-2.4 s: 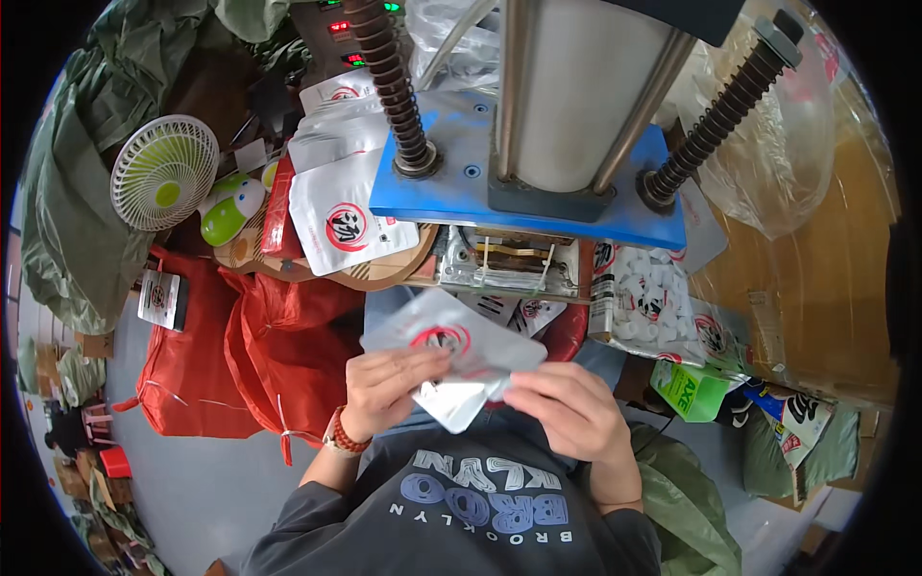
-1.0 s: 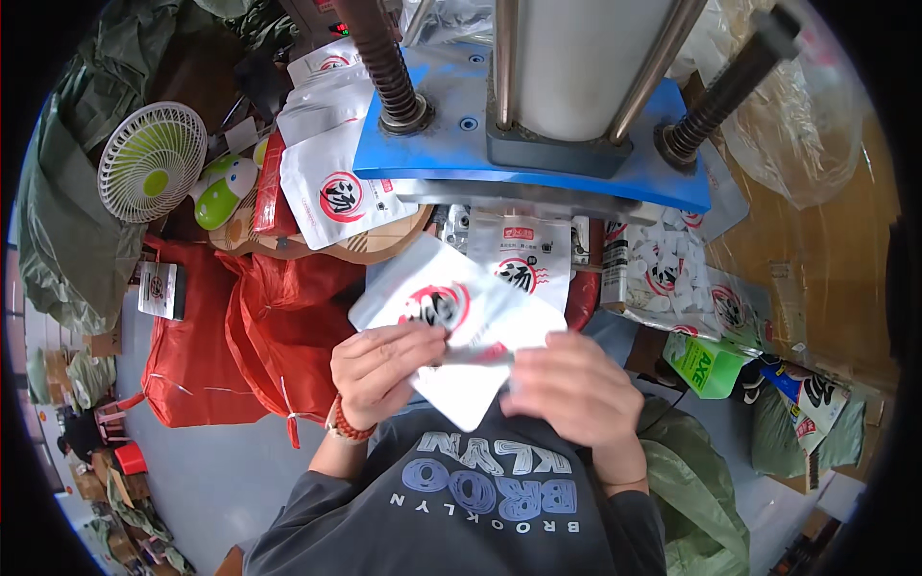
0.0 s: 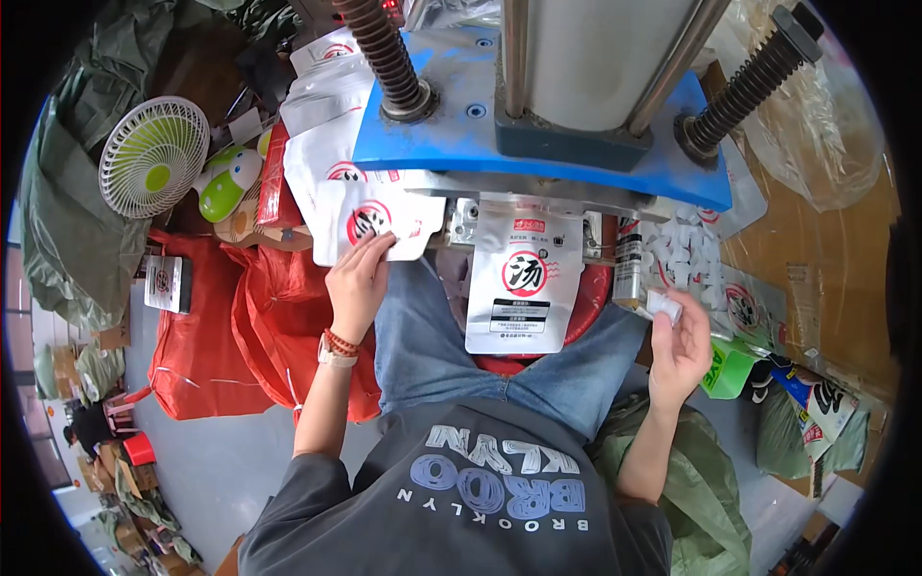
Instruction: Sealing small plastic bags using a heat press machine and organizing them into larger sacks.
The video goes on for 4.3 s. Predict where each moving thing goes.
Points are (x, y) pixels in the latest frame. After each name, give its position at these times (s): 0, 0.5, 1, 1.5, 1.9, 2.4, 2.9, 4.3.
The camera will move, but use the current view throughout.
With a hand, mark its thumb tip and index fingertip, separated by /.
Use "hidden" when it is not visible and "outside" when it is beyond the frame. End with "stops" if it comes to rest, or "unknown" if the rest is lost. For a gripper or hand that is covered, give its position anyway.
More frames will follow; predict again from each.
white pouch with red logo: (375, 222) (477, 357) (522, 275) (524, 280) (524, 280) hidden hidden hidden
white pouch with red logo: (340, 167) (340, 167) (340, 167) (400, 259) (491, 353) (527, 278) (527, 278) hidden
white pouch with red logo: hidden hidden hidden (348, 180) (348, 180) (348, 180) (411, 269) (534, 262)
white pouch with red logo: hidden hidden hidden hidden hidden hidden (345, 180) (426, 275)
small white plastic spout: (663, 305) (546, 396) hidden hidden hidden hidden hidden hidden
small white plastic spout: hidden hidden hidden (618, 308) (546, 345) hidden hidden hidden
left hand: (391, 257)/(385, 229) (461, 359)/(468, 348) (492, 237)/(491, 237) (390, 284)/(406, 260) (496, 359)/(508, 341) (473, 233)/(438, 198) (396, 297)/(417, 277) (404, 312)/(422, 291)
right hand: (654, 321)/(668, 297) (528, 395)/(537, 356) (653, 297)/(659, 286) (604, 312)/(620, 299) (536, 397)/(564, 324) (640, 290)/(650, 279) (561, 331)/(557, 302) (525, 320)/(527, 289)

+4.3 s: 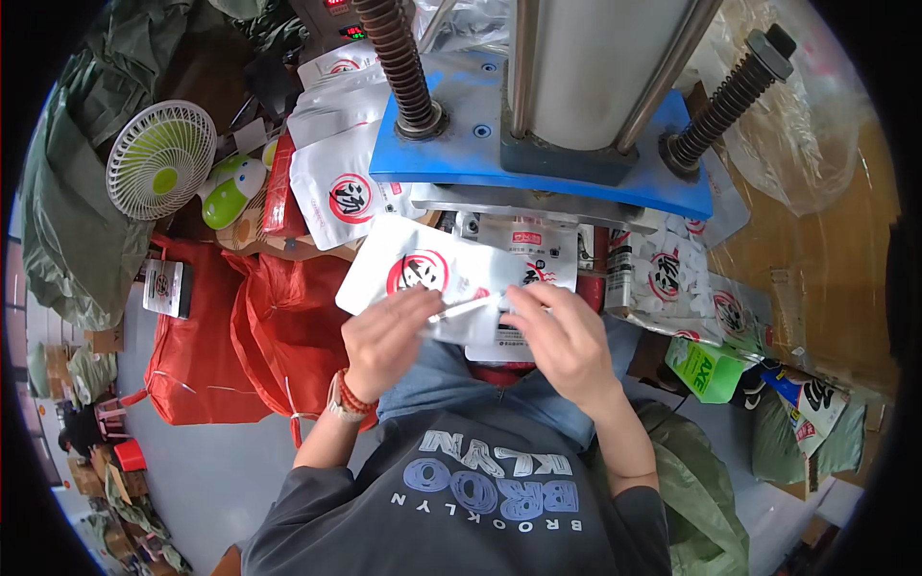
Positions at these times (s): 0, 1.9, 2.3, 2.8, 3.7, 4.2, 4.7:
white pouch with red logo: (429, 282) (529, 277) hidden hidden hidden hidden hidden
white pouch with red logo: (351, 192) (465, 347) (522, 284) (520, 289) hidden hidden hidden
white pouch with red logo: hidden (355, 191) (355, 191) (376, 226) (484, 309) (529, 302) (530, 278)
small white plastic spout: hidden hidden hidden (660, 317) (593, 342) (530, 228) hidden
left hand: (405, 319)/(424, 299) (449, 368)/(458, 350) (512, 271)/(522, 269) (406, 262)/(396, 219) (482, 332)/(502, 308) (514, 286)/(522, 287) (425, 237)/(387, 193)
right hand: (522, 326)/(524, 295) (529, 402)/(526, 384) (656, 281)/(672, 250) (656, 321)/(654, 300) (572, 351)/(591, 325) (603, 312)/(640, 253) (634, 313)/(634, 302)

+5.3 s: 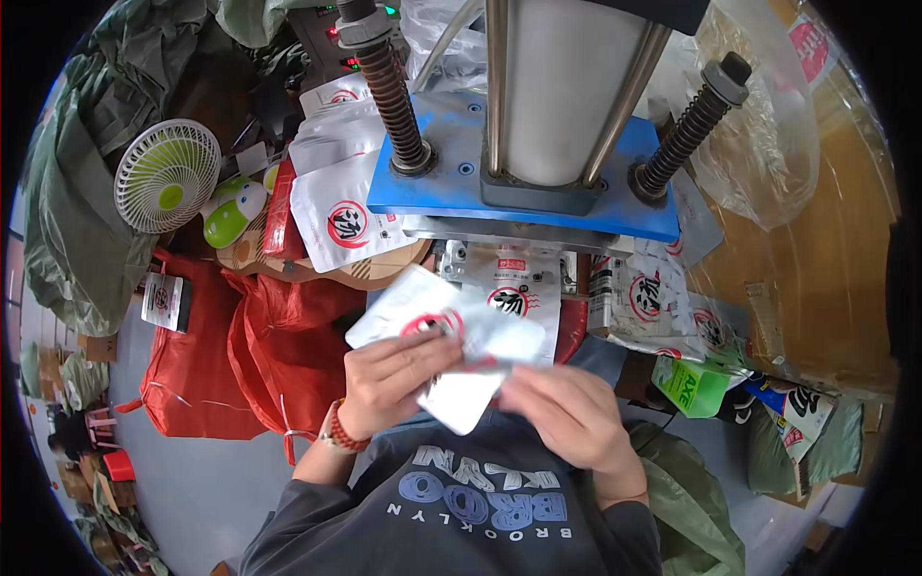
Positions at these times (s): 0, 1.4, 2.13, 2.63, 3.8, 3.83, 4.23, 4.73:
white pouch with red logo: (444, 343) (510, 289) hidden hidden hidden hidden hidden hidden
white pouch with red logo: (350, 217) (443, 328) (505, 309) (503, 311) hidden hidden hidden hidden
white pouch with red logo: hidden (349, 217) (349, 217) (394, 292) (513, 307) (513, 307) (513, 307) hidden
white pouch with red logo: hidden hidden hidden (349, 218) (350, 222) (363, 237) (405, 304) (461, 343)
small white plastic spout: hidden hidden hidden hidden hidden hidden (614, 362) (529, 400)
left hand: (437, 367)/(452, 351) (428, 352)/(448, 335) (493, 278)/(493, 269) (386, 312)/(393, 292) (415, 270)/(385, 226) (412, 284)/(393, 241) (397, 337)/(417, 317) (442, 381)/(469, 364)
right hand: (516, 393)/(515, 374) (510, 398)/(508, 370) (621, 324)/(627, 316) (596, 368)/(622, 351) (630, 310)/(632, 288) (631, 310)/(632, 288) (580, 362)/(616, 350) (518, 428)/(542, 414)

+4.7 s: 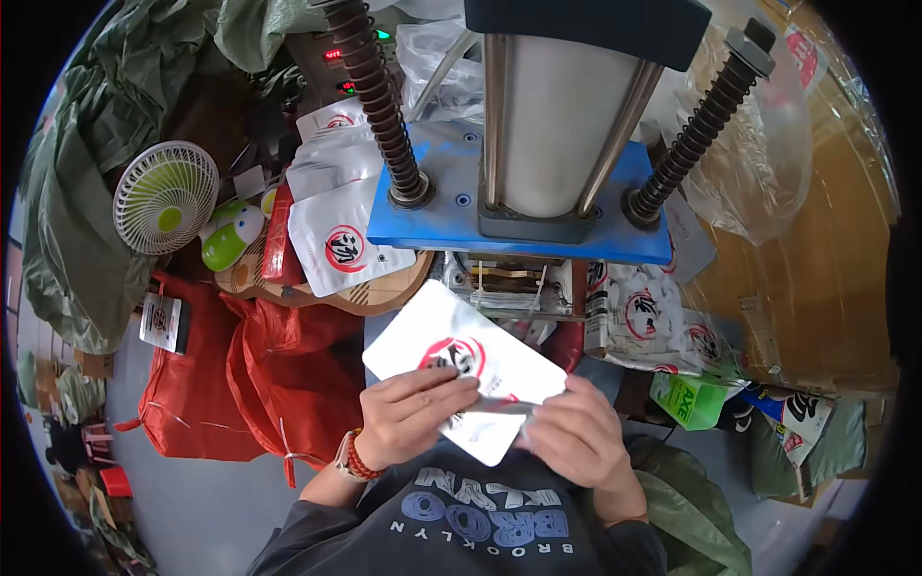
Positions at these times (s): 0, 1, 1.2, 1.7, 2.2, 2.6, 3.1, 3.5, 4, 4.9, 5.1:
white pouch with red logo: (461, 369) (507, 330) (507, 330) (507, 330) hidden hidden hidden hidden hidden hidden hidden
white pouch with red logo: (349, 242) (349, 242) (370, 284) (429, 343) (443, 342) (444, 355) (505, 351) (509, 328) (509, 328) hidden hidden
white pouch with red logo: hidden hidden (347, 240) (347, 240) (347, 240) (347, 240) (347, 240) (347, 240) (428, 345) (505, 335) (505, 335)
small white plastic spout: hidden hidden (634, 337) (525, 395) (471, 430) (524, 378) (517, 280) hidden hidden hidden hidden
left hand: (442, 405)/(469, 388) (443, 290)/(408, 259) (393, 312)/(384, 278) (419, 371)/(441, 351) (407, 373)/(411, 359) (428, 378)/(445, 363) (498, 341)/(501, 341) (425, 287)/(393, 252) (402, 370)/(426, 352) (430, 276)/(433, 276) (292, 170)/(272, 160)
right hand: (518, 448)/(541, 435) (615, 349)/(615, 331) (632, 343)/(639, 326) (532, 402)/(536, 387) (472, 435)/(456, 425) (533, 403)/(541, 370) (604, 360)/(631, 312) (609, 361)/(616, 348) (526, 400)/(529, 383) (619, 340)/(621, 342) (621, 332)/(623, 339)

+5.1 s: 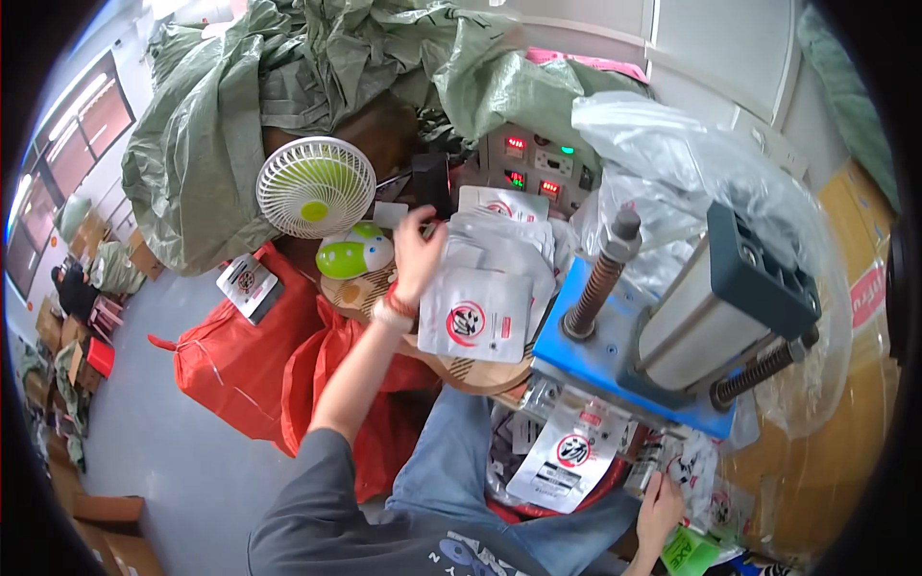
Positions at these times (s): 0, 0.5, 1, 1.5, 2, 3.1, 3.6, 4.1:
left hand: (446, 231)/(431, 212) (455, 175)/(428, 156) (451, 178)/(429, 156) (452, 178)/(430, 155) (452, 178)/(430, 155) (460, 174)/(425, 155) (458, 176)/(420, 154) (421, 169)/(410, 162)

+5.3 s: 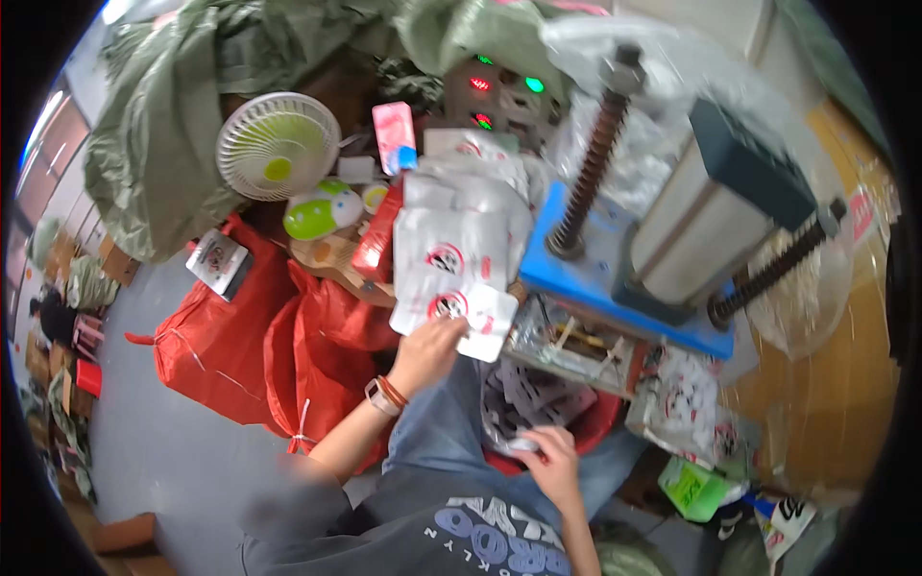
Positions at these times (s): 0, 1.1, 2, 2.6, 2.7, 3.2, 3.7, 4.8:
white pouch with red logo: (454, 311) (537, 432) (570, 389) (570, 389) hidden hidden hidden hidden
white pouch with red logo: (449, 252) (449, 252) (452, 318) (543, 433) (557, 418) (570, 388) (570, 388) hidden
white pouch with red logo: hidden hidden (450, 257) (450, 257) (450, 257) (450, 257) (493, 368) (558, 392)
white pouch with red logo: hidden hidden hidden hidden hidden hidden (452, 255) (459, 296)
small white plastic spout: (524, 444) (585, 432) hidden hidden hidden hidden hidden hidden
small white plastic spout: hidden hidden (666, 435) (587, 424) (585, 376) hidden hidden hidden
left hand: (452, 340)/(462, 325) (531, 430)/(537, 423) (449, 344)/(456, 331) (528, 434)/(536, 426) (539, 413)/(538, 417) (534, 348)/(518, 322) (468, 385)/(489, 376) (457, 342)/(456, 298)
right hand: (525, 452)/(534, 435) (561, 450)/(591, 416) (652, 445)/(667, 429) (570, 459)/(601, 419) (609, 442)/(650, 401) (648, 434)/(654, 423) (578, 450)/(592, 441) (650, 445)/(660, 430)

